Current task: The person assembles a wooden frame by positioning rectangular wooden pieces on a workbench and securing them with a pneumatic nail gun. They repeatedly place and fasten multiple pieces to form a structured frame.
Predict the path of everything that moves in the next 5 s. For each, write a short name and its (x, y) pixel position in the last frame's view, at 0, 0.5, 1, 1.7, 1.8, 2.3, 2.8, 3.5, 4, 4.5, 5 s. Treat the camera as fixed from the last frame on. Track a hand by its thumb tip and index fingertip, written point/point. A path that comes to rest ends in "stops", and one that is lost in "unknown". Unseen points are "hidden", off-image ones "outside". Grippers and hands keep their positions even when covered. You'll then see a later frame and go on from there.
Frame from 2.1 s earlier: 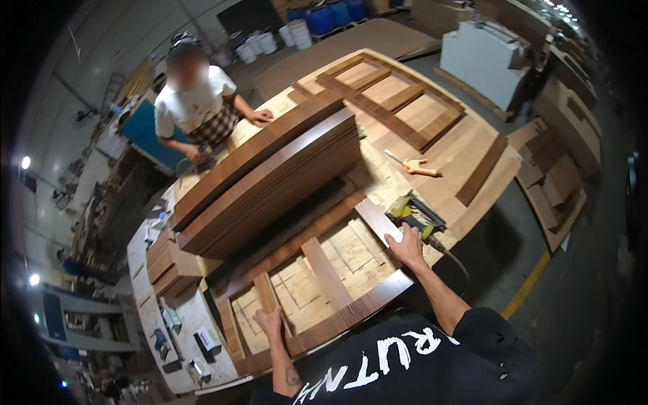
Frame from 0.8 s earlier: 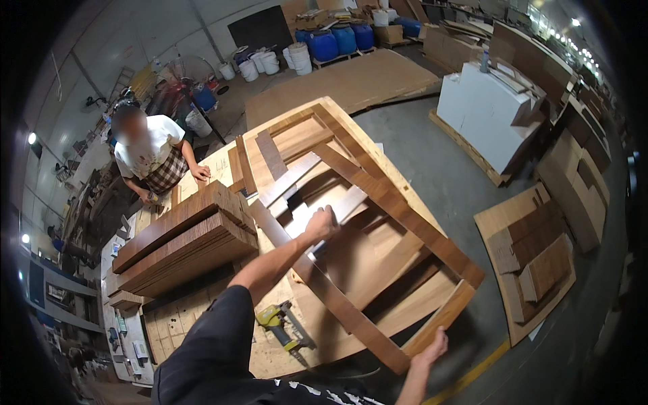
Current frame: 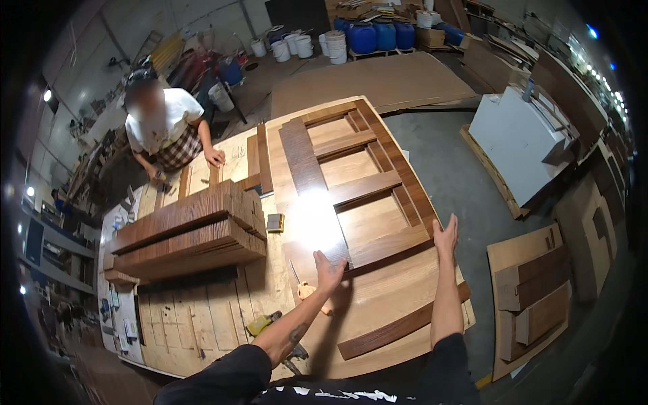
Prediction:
assembled wooden frame: (356, 182) (343, 188) (344, 186) (359, 199) (364, 197) (360, 201) (362, 203) (365, 209) (379, 219) (298, 240) (298, 240)
assembled wooden frame: (354, 190) (354, 190) (351, 190) (363, 204) (369, 203) (363, 208) (364, 210) (361, 215) (373, 221) hidden hidden
left hand: (346, 260)/(319, 250) (342, 262)/(323, 258) (346, 266)/(328, 268) (340, 226)/(321, 232) (342, 223)/(327, 230) (339, 229)/(321, 237) (339, 230)/(326, 239) (343, 270)/(338, 276) (348, 281)/(354, 285) (268, 356)/(277, 362) (172, 375)/(180, 375)
right hand: (435, 222)/(452, 216) (411, 226)/(419, 217) (423, 236)/(436, 225) (418, 202)/(427, 198) (420, 192)/(429, 190) (414, 188)/(419, 191) (416, 195)/(422, 193) (432, 233)/(441, 234) (442, 244)/(458, 243) (315, 356)/(327, 348) (232, 347)/(238, 334)

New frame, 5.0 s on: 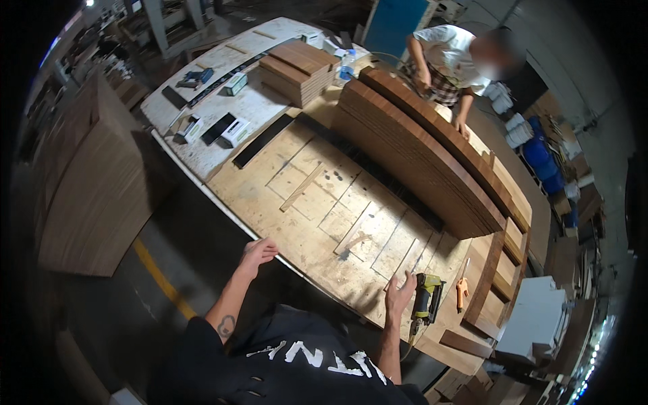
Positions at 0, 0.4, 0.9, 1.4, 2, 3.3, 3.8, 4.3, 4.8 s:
long brown wooden plank: (425, 142) (425, 142) (416, 143) (434, 135) (365, 178) (358, 175) (305, 271) stops
left hand: (270, 240)/(274, 246) (264, 248)/(267, 252) (242, 260)/(244, 260) (253, 243)/(256, 244) (250, 254)/(252, 255) (227, 274)/(230, 273) (222, 263)/(225, 261) (239, 230)/(242, 232) (245, 226)/(234, 224)
right hand: (394, 277)/(407, 272) (453, 176)/(469, 168) (450, 157)/(455, 134) (462, 159)/(470, 130) (387, 206)/(398, 179) (368, 196)/(373, 174) (310, 281)/(314, 258) (321, 273)/(331, 258) (416, 299)/(426, 303)

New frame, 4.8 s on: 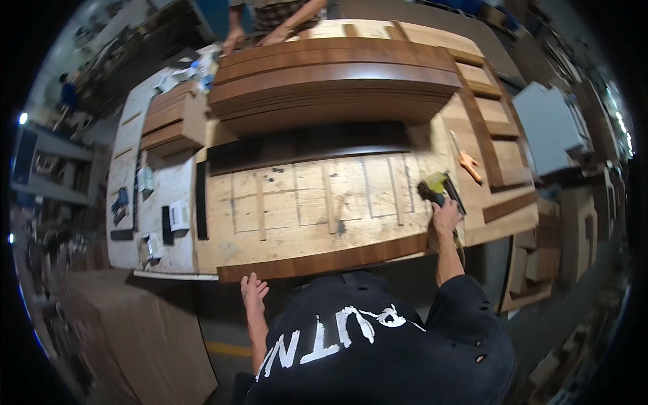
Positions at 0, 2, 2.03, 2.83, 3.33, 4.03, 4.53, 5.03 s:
short wooden slat: hidden (174, 132) (174, 132) (184, 134) (178, 139) (241, 213) (243, 221) (222, 196)
short wooden slat: hidden hidden hidden hidden hidden (243, 214) (250, 229) (267, 238)
short wooden slat: hidden hidden hidden hidden hidden hidden (264, 227) (281, 236)
short wooden slat: hidden hidden hidden hidden hidden hidden (267, 227) (284, 237)
left hand: (252, 273)/(246, 276) (225, 165)/(232, 169) (220, 162)/(227, 165) (212, 139)/(196, 148) (181, 139)/(189, 144) (257, 247)/(238, 232) (248, 221)/(246, 216) (235, 207)/(219, 198)
right hand: (435, 205)/(446, 201) (374, 277)/(377, 272) (374, 277)/(377, 272) (367, 295)/(380, 288) (352, 264)/(363, 256) (257, 221)/(262, 217) (257, 224)/(256, 222) (280, 227)/(278, 226)

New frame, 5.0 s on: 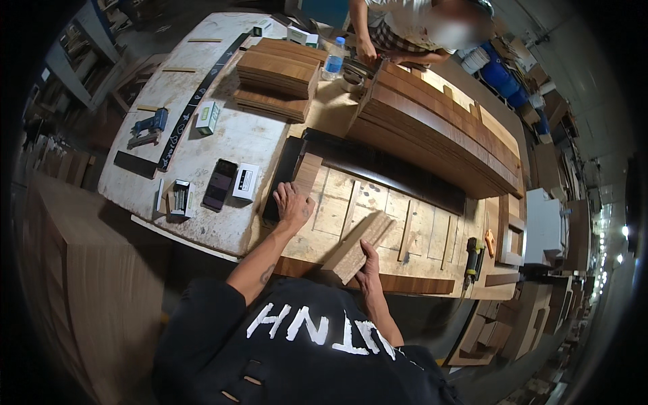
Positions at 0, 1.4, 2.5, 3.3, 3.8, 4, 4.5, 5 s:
short wooden slat: (302, 184) (298, 188) (297, 187) (298, 187) (291, 224) (301, 206) (286, 229) (299, 209)
short wooden slat: (354, 248) (362, 217) stops
short wooden slat: (357, 249) (365, 214) (411, 230) (421, 232) (423, 230) stops
short wooden slat: (360, 250) (369, 212) (416, 227) (425, 230) (427, 228) stops
left hand: (312, 202)/(293, 183) (303, 201)/(284, 183) (307, 216)/(298, 195) (299, 218)/(293, 196) (293, 248)/(285, 223) (307, 231)/(296, 205) (288, 252)/(280, 228) (307, 226)/(292, 209)
right hand: (363, 241)/(355, 238) (356, 217)/(378, 207) (406, 230)/(430, 225) (417, 227)/(436, 228) stops

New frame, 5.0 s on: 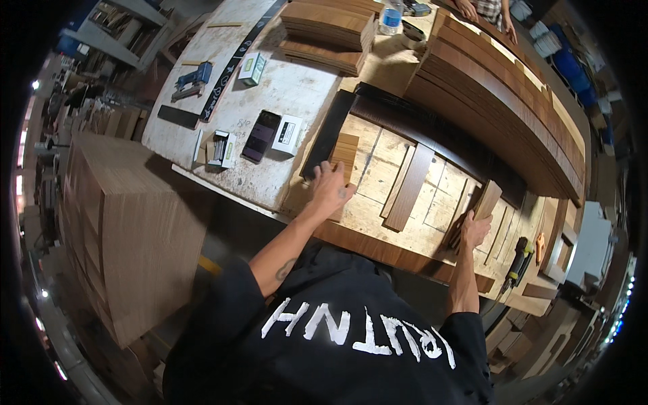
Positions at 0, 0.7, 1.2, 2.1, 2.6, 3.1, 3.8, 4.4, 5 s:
short wooden slat: (341, 170) (342, 164) (344, 152) (345, 147) (340, 154) stops
short wooden slat: (481, 213) (480, 212) (480, 214) (478, 215) (463, 209) (508, 244) (503, 232) (510, 238) (510, 238)
short wooden slat: hidden hidden hidden hidden hidden (502, 238) (498, 223) (432, 208) (319, 51)
left hand: (349, 189)/(336, 168) (346, 192)/(334, 168) (347, 172)/(336, 149) (351, 166)/(349, 146) (389, 233)/(382, 220) (413, 246)/(407, 234) (420, 242)/(411, 231) (444, 229)/(434, 218) (337, 48)/(310, 56)
right hand: (471, 211)/(491, 216) (471, 212)/(490, 216) (471, 213)/(490, 218) (466, 215)/(489, 215) (447, 216)/(471, 204) (495, 244)/(513, 242) (491, 236)/(510, 230) (452, 220)/(450, 210) (452, 249)/(458, 244)

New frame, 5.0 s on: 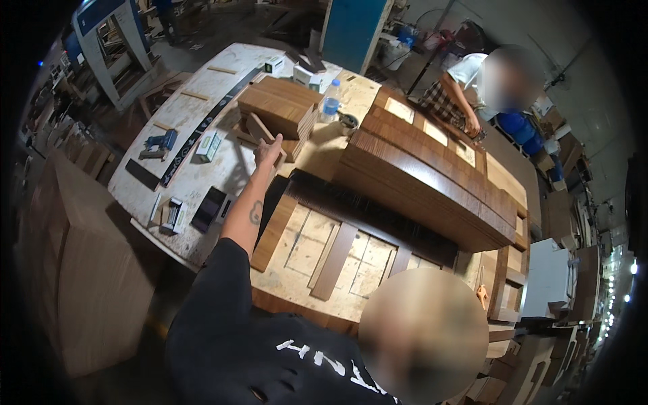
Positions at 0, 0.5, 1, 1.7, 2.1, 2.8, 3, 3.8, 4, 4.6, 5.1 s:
yellow pneumatic nail gun: (459, 311) (459, 311) (459, 311) (459, 311) (459, 311) (459, 311) (459, 311) (459, 311) (459, 311) (461, 308) (468, 269)
short wooden slat: (440, 294) (440, 294) (440, 294) (440, 294) (440, 294) (445, 295) (448, 292) (450, 287) (447, 287) (445, 285) (445, 281)
short wooden slat: (264, 137) (278, 145) (280, 146) (253, 136) (253, 136) hidden hidden hidden hidden hidden hidden
left hand: (277, 136)/(256, 141) (279, 176)/(283, 180) (299, 149)/(305, 154) (283, 162)/(287, 166) (323, 254)/(323, 255) (437, 287)/(430, 268) (433, 290)/(431, 269) (439, 290)/(436, 270) stops
right hand: (381, 312)/(389, 307) (374, 323)/(381, 318) (377, 332)/(385, 329) (382, 333)/(389, 331) (421, 322)/(426, 320) (440, 296)/(442, 285) (443, 286)/(442, 276) (445, 286)/(441, 277) (454, 305)/(457, 300) (458, 312)/(472, 299) (466, 277)/(465, 273)

